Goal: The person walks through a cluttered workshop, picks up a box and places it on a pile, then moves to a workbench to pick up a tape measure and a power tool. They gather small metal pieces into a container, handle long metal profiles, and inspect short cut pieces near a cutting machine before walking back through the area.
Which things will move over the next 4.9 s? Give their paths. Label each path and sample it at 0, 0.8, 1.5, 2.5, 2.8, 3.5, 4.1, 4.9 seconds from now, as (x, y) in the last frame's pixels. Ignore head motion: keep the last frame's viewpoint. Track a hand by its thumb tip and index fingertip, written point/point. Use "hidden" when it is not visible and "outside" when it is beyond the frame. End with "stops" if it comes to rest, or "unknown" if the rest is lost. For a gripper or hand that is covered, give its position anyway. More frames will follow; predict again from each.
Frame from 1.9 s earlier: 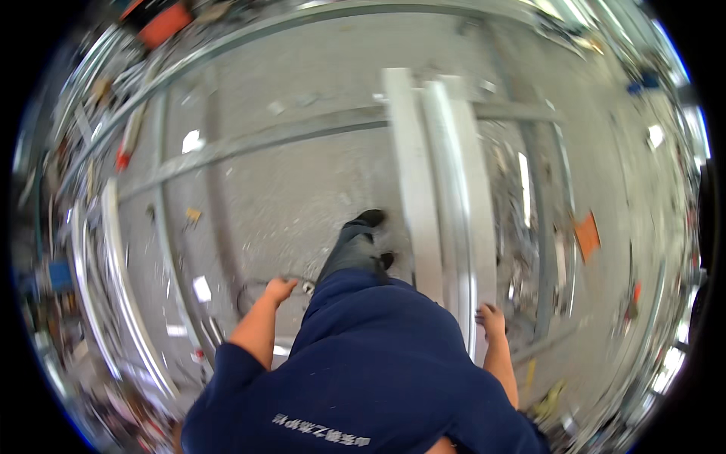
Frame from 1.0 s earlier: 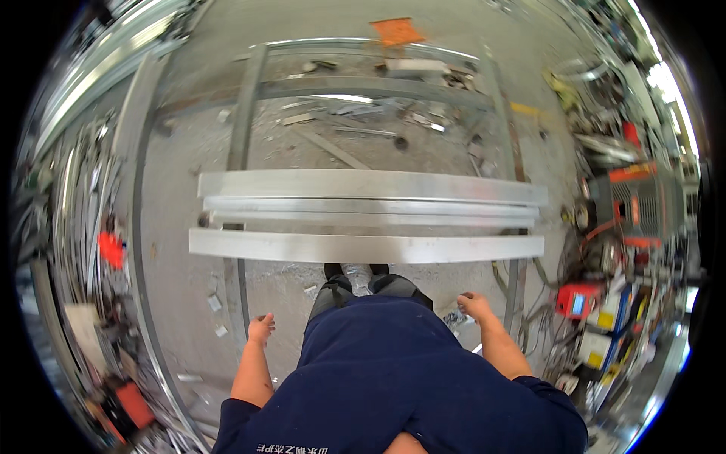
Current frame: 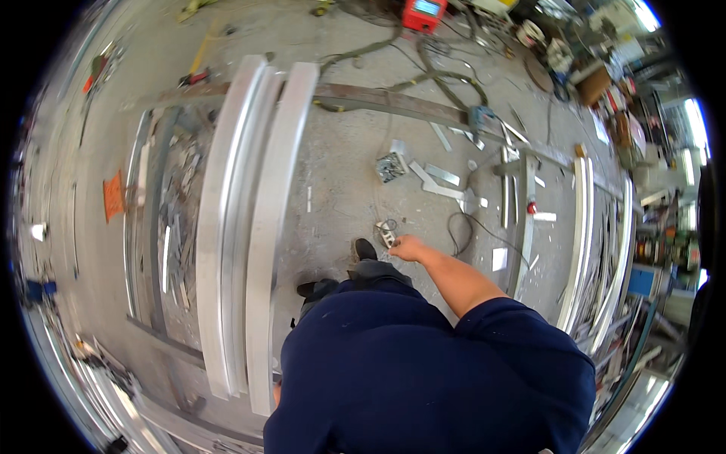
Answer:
left hand: (284, 379)/(286, 375) (243, 279)/(244, 281) (310, 266)/(305, 267) (518, 316)/(516, 312) (507, 361)/(507, 356) (455, 408)/(457, 402) (383, 451)/(386, 446) outside
right hand: (389, 252)/(394, 248) (435, 305)/(433, 307) (413, 376)/(413, 374) (357, 400)/(351, 395) (377, 393)/(371, 386) (360, 393)/(360, 387) (344, 403)/(343, 394) outside/(319, 453)

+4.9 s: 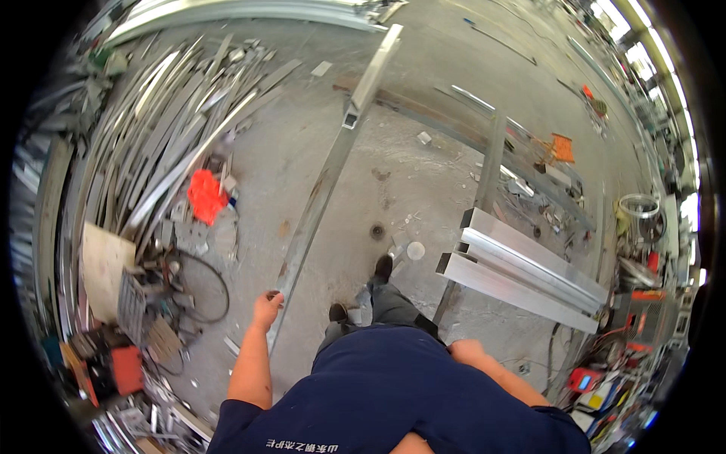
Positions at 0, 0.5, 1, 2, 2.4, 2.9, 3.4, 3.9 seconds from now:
left hand: (280, 296)/(279, 295) (287, 270)/(284, 275) (322, 142)/(319, 150) (370, 65)/(361, 73) (385, 38)/(379, 43) (379, 14)/(372, 19) (359, 14)/(356, 20) (357, 24)/(360, 29)
right hand: (449, 356)/(452, 354) (456, 275)/(460, 277) (489, 181)/(489, 185) outside outside outside outside outside

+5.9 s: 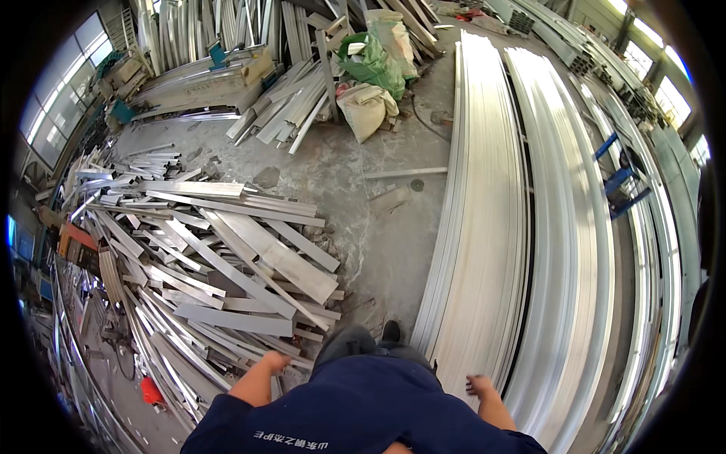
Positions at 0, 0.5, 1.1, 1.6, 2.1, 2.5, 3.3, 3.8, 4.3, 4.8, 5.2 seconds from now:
short rectangular aluminum tube: hidden (355, 49) (355, 49) (355, 49) (355, 49) (355, 49) (362, 53) (366, 43) (374, 41) (364, 55) (364, 55)
left hand: (290, 359)/(285, 364) (307, 293)/(303, 298) (289, 189)/(287, 197) (289, 166)/(288, 172) (270, 129)/(270, 135) (281, 121)/(282, 126) (278, 135)/(278, 142) (282, 119)/(282, 126) (282, 119)/(282, 126) (283, 113)/(283, 119) (287, 109)/(287, 116)
right hand: (467, 380)/(467, 382) (480, 244)/(481, 250) (443, 171)/(446, 178) (400, 97)/(404, 102) (375, 85)/(380, 89) (367, 81)/(371, 85) (356, 50)/(359, 59) (367, 34)/(359, 39) (374, 29)/(364, 36) (366, 26)/(361, 36) (353, 72)/(361, 79)

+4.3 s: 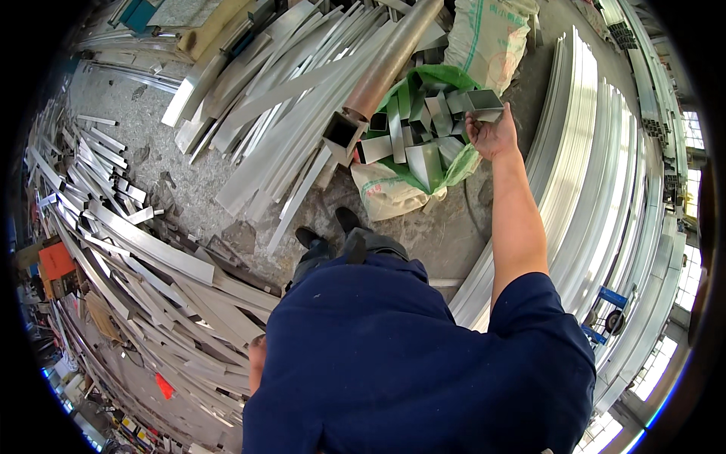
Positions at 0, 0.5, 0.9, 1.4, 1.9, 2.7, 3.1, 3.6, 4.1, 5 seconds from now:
short rectangular aluminum tube: (482, 106) (442, 118) (442, 118) (442, 118) (442, 118) hidden hidden hidden hidden hidden
left hand: (264, 334)/(265, 337) (264, 333)/(265, 334) (272, 344)/(273, 342) (304, 366)/(306, 365) (240, 367)/(243, 367) (150, 295)/(156, 298) (114, 224)/(117, 227) (82, 166)/(85, 169) (88, 151)/(90, 154) (70, 127)/(72, 127)
right hand: (507, 105)/(472, 109) (496, 100)/(464, 108) (403, 211)/(413, 220) (370, 218)/(373, 211) (290, 257)/(299, 249) (134, 140)/(142, 136) (150, 109)/(156, 111) (134, 79)/(137, 80) (101, 52)/(104, 52) (75, 61)/(77, 61)

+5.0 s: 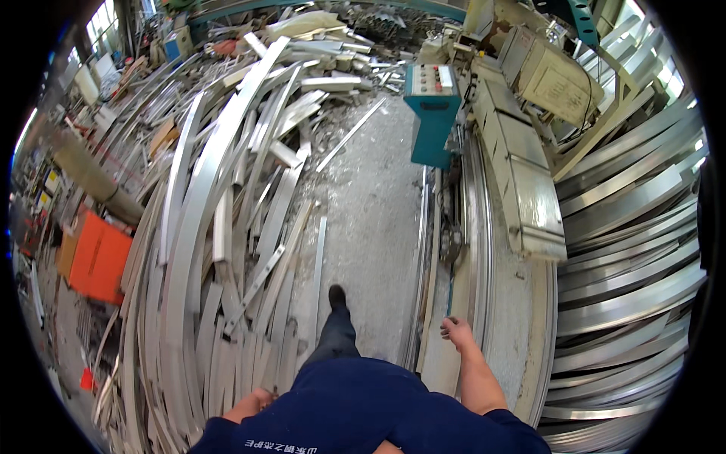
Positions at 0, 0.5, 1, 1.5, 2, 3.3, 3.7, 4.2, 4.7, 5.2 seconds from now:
left hand: (277, 393)/(280, 395) (285, 225)/(282, 230) (287, 176)/(282, 183) (304, 123)/(300, 127) (343, 68)/(340, 72) (448, 33)/(447, 38) (455, 33)/(455, 40) (445, 23)/(447, 26) (462, 35)/(464, 36) (458, 27)/(460, 29)
right hand: (446, 323)/(444, 325) (443, 266)/(444, 274) (403, 100)/(405, 101) (404, 54)/(406, 54) (435, 46)/(439, 46) (470, 32)/(474, 35) stops

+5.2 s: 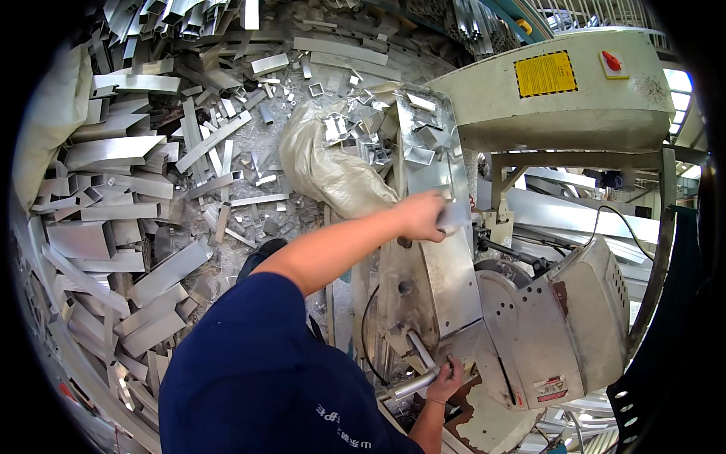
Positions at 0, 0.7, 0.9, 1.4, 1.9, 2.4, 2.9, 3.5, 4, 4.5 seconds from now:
mitered aluminum tube offcut: (453, 217) (340, 392) (324, 426) (367, 449) outside outside outside outside outside outside
small wedge-shaped aluminum tube offcut: (415, 251) (377, 386) (354, 414) (363, 438) outside outside outside outside outside outside
left hand: (436, 233)/(439, 215) (347, 379)/(365, 370) (329, 412)/(344, 400) (367, 435)/(372, 429) (371, 453)/(362, 443) outside outside outside outside outside
right hand: (446, 364)/(449, 359) (402, 400)/(425, 392) (353, 419)/(366, 418) outside/(382, 444) outside outside outside outside outside outside

